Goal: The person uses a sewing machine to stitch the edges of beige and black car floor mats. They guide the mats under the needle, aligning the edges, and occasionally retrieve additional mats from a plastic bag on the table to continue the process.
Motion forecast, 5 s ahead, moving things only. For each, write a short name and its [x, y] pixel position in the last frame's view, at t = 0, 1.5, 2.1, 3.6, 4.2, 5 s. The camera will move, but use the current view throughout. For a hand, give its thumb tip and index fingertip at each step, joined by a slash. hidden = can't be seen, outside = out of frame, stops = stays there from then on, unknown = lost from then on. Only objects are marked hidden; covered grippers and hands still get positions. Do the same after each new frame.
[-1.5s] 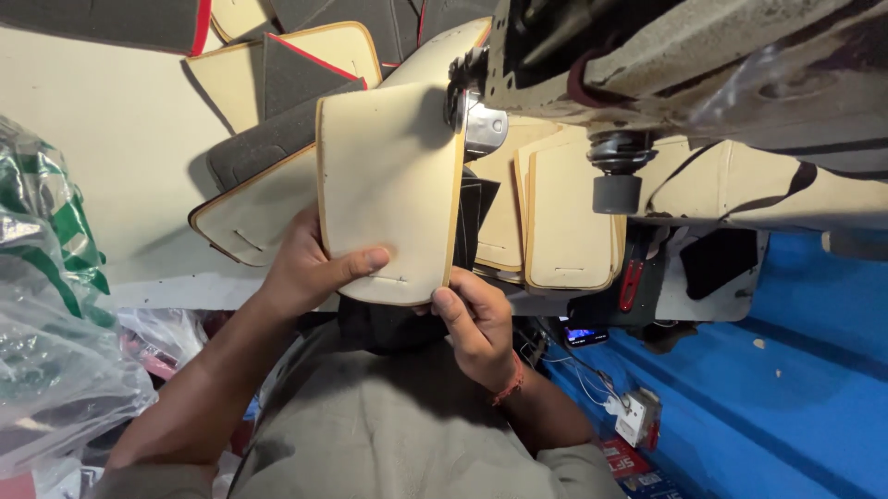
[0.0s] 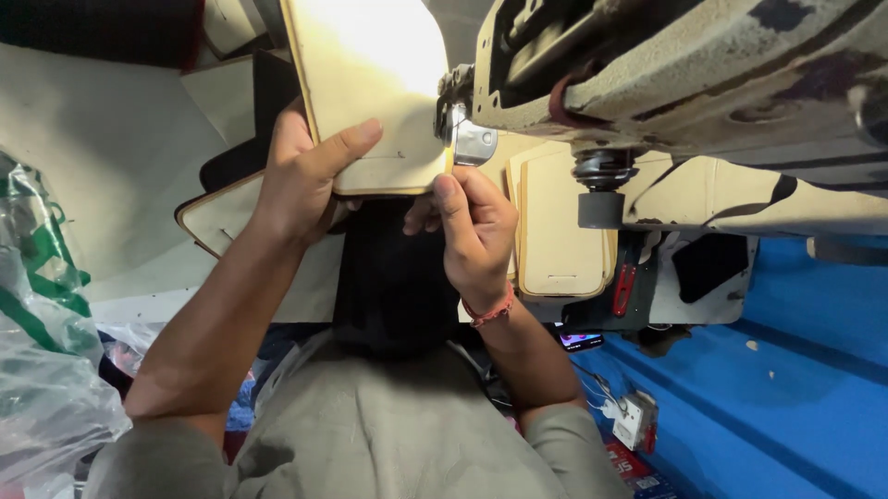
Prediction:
beige and black mat with red trim: [372, 90] [343, 154] [341, 122] [360, 151] [386, 201] [383, 160]
left hand: [369, 125]/[376, 104] [399, 197]/[401, 190] [411, 162]/[419, 165] [329, 163]/[282, 95] [362, 220]/[328, 170] [391, 212]/[345, 133]
right hand: [445, 181]/[421, 188] [405, 271]/[400, 260] [407, 269]/[400, 259] [404, 267]/[395, 235] [432, 285]/[411, 270] [453, 250]/[428, 257]

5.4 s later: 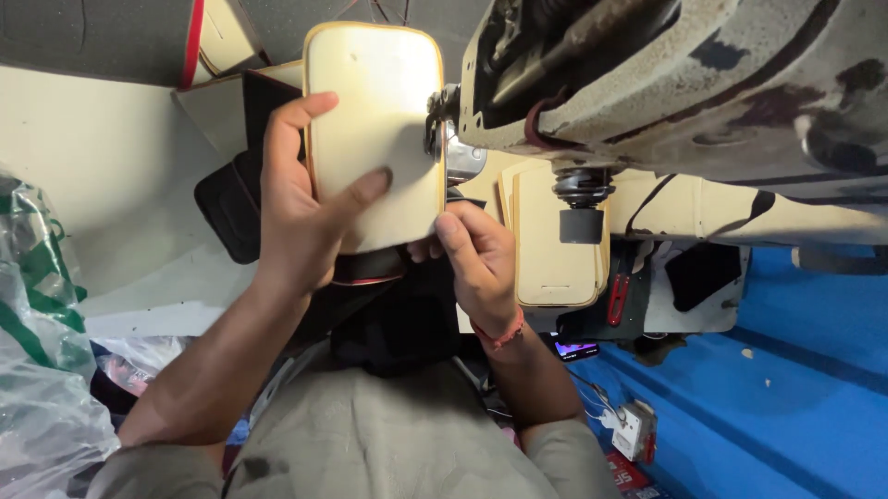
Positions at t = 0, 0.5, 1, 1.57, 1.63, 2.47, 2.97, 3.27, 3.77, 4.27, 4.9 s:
beige and black mat with red trim: [375, 136] [362, 83] [356, 78] [411, 254] [403, 254] [360, 106] [353, 121] stops
beige mat panel: [555, 247] [555, 247] [555, 247] [555, 247] [555, 247] [555, 247] [555, 247] [542, 233] [552, 254] [556, 312] [398, 277]
black fabric panel: [395, 322] [395, 322] [395, 322] [395, 322] [395, 322] [395, 322] [395, 322] [395, 322] [400, 281] [398, 284] [376, 216]
left hand: [382, 176]/[333, 99] [370, 111]/[318, 38] [361, 90]/[289, 0] [400, 280]/[392, 268] [405, 299]/[396, 300] [305, 64]/[268, 56] [384, 306]/[390, 268] [323, 250]/[311, 201] [379, 269]/[355, 236] [385, 277]/[374, 266] [364, 256]/[379, 226]
right hand: [445, 218]/[423, 234] [764, 259]/[804, 252] [769, 244]/[795, 229] [753, 242]/[796, 228] [751, 242]/[795, 227] [647, 245]/[683, 230] [531, 252]/[593, 215] [526, 254]/[592, 211] [587, 270]/[591, 259] [566, 317]/[570, 288] [450, 306]/[456, 285]

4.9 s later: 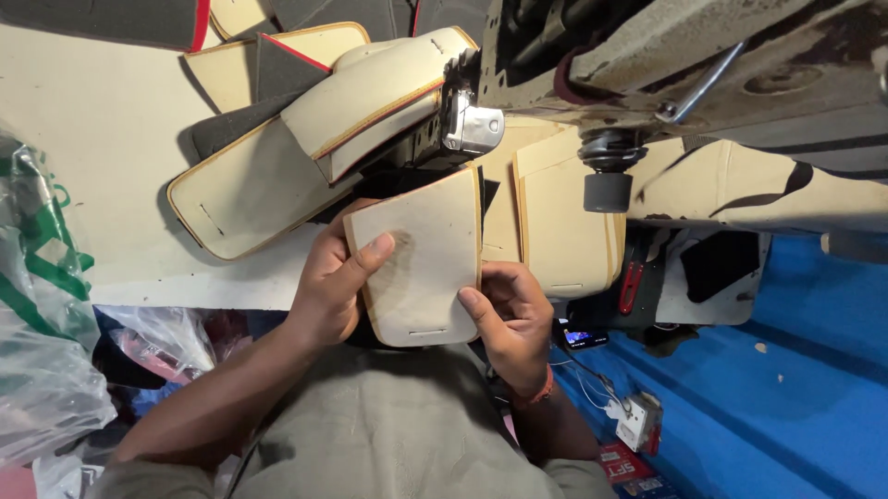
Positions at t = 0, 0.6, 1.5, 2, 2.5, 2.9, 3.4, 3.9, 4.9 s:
beige mat panel: [419, 261] [410, 254] [385, 207] [387, 196] [399, 192] [397, 197] [393, 188] [396, 180] [382, 189]
left hand: [380, 237]/[395, 208] [380, 234]/[388, 203] [363, 170]/[360, 133] [365, 163]/[365, 126] [370, 164]/[365, 128] [371, 163]/[368, 127] [368, 145]/[363, 103] [369, 139]/[366, 98] [375, 219]/[376, 192]
right hand: [467, 294]/[474, 272] [459, 289]/[468, 270] [445, 224]/[435, 225] [761, 248]/[815, 239] [781, 219]/[858, 225] [776, 217]/[856, 218] [770, 210]/[846, 213] [681, 225]/[716, 203] [443, 273]/[425, 266]

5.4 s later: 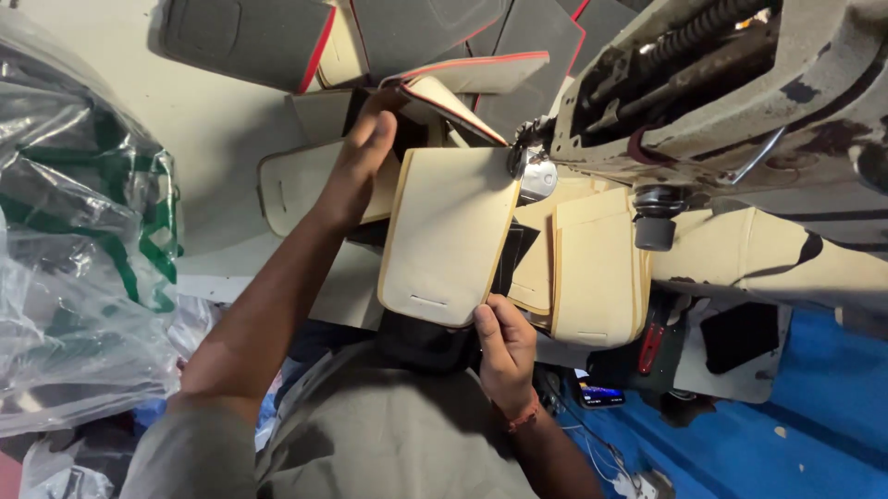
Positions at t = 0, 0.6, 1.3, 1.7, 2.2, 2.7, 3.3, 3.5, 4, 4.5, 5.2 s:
beige and black mat with red trim: [444, 105] [413, 65] stops
beige mat panel: [447, 236] [439, 236] [439, 208] [446, 178] [455, 138] [459, 108] [426, 97] [415, 109] [398, 162] [403, 181] [413, 155]
black fabric panel: hidden hidden hidden [446, 196] hidden hidden hidden hidden hidden [389, 238] [394, 217]
beige and black mat with red trim: [479, 73] [445, 35] stops
left hand: [387, 129]/[414, 98] [418, 281]/[423, 247] [419, 274]/[431, 225] [434, 243]/[439, 198] [443, 196]/[448, 155] [450, 168]/[456, 137] [438, 154]/[430, 130] [435, 166]/[427, 146] [437, 209]/[441, 207] [451, 205]/[455, 203] [472, 194]/[473, 193]
right hand: [480, 311]/[463, 304] [476, 315]/[457, 304] [482, 305]/[455, 299] [491, 278]/[464, 275] [497, 240]/[469, 244] [505, 217]/[477, 222] [472, 249]/[458, 239] [460, 279]/[446, 273] [449, 297]/[440, 293] stops

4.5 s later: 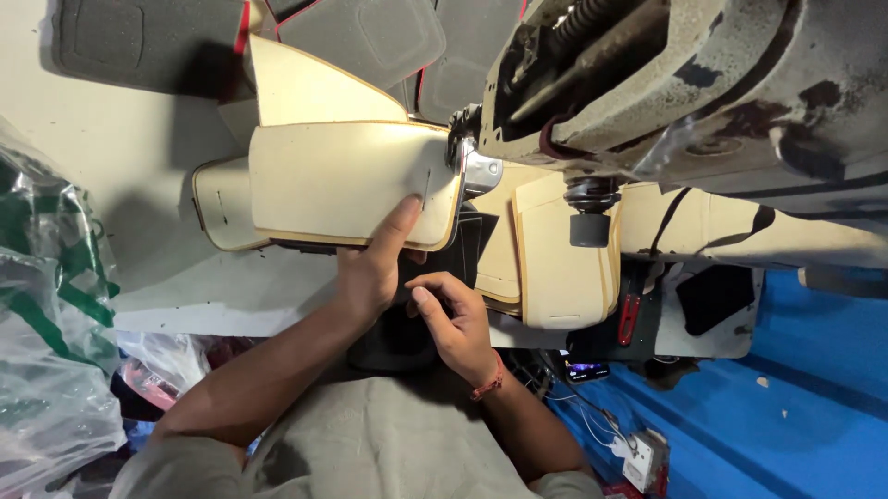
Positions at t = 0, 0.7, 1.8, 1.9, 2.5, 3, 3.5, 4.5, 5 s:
beige mat panel: [355, 184] [362, 156] [356, 152] [363, 161] [369, 191] [396, 179] [400, 207] [403, 190] [401, 168]
black fabric panel: [347, 245] [351, 223] hidden hidden hidden hidden hidden hidden hidden
left hand: [408, 205]/[413, 202] [429, 192]/[431, 189] [416, 167]/[429, 178] [412, 171]/[429, 189] [423, 206]/[469, 232] [362, 182]/[319, 134] [382, 211]/[368, 147] [395, 251]/[363, 184] [407, 226]/[363, 160]
right hand: [417, 293]/[408, 290] [418, 291]/[409, 288] [419, 295]/[411, 292] [419, 295]/[413, 293] [428, 302]/[420, 286] [429, 290]/[425, 264] [435, 282]/[414, 271] [452, 271]/[431, 273] [463, 246]/[442, 246]

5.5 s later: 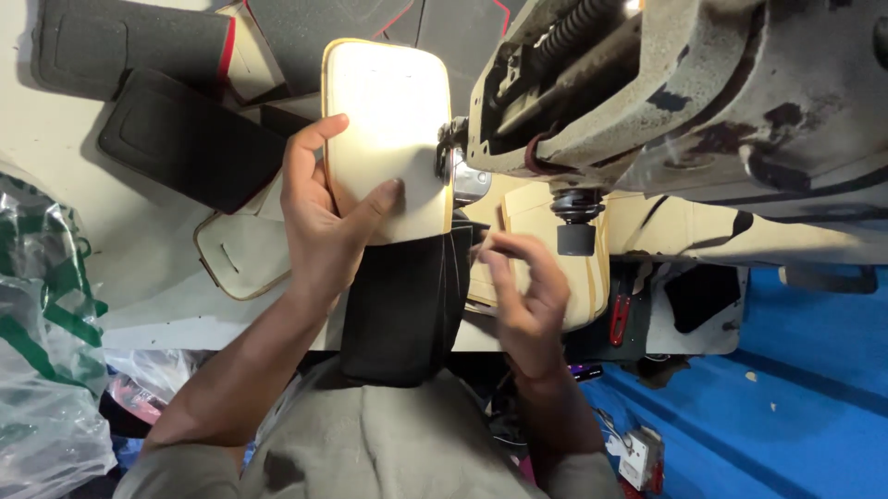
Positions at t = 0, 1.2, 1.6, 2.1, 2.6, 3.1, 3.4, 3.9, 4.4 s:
beige mat panel: [388, 139] [417, 109] [420, 126] stops
beige mat panel: [562, 266] [562, 266] [553, 259] [558, 253] [556, 261] [596, 317] [452, 291] [434, 293] [429, 291]
black fabric panel: [398, 308] [398, 308] [409, 304] [413, 307] [419, 321] [419, 314] [457, 223] hidden hidden
left hand: [396, 186]/[346, 123] [396, 162]/[354, 111] [401, 287]/[383, 229] [408, 287]/[399, 249] [422, 301]/[415, 282] [403, 282]/[409, 255] [384, 253]/[421, 243] [409, 276]/[421, 249] [405, 278]/[410, 252]
right hand: [504, 257]/[500, 242] [728, 266]/[783, 264] [530, 279]/[590, 239] [525, 275]/[593, 230] [552, 269]/[594, 231] [603, 318]/[615, 287] [485, 306]/[490, 293] [471, 310]/[477, 288] [477, 296]/[473, 293]

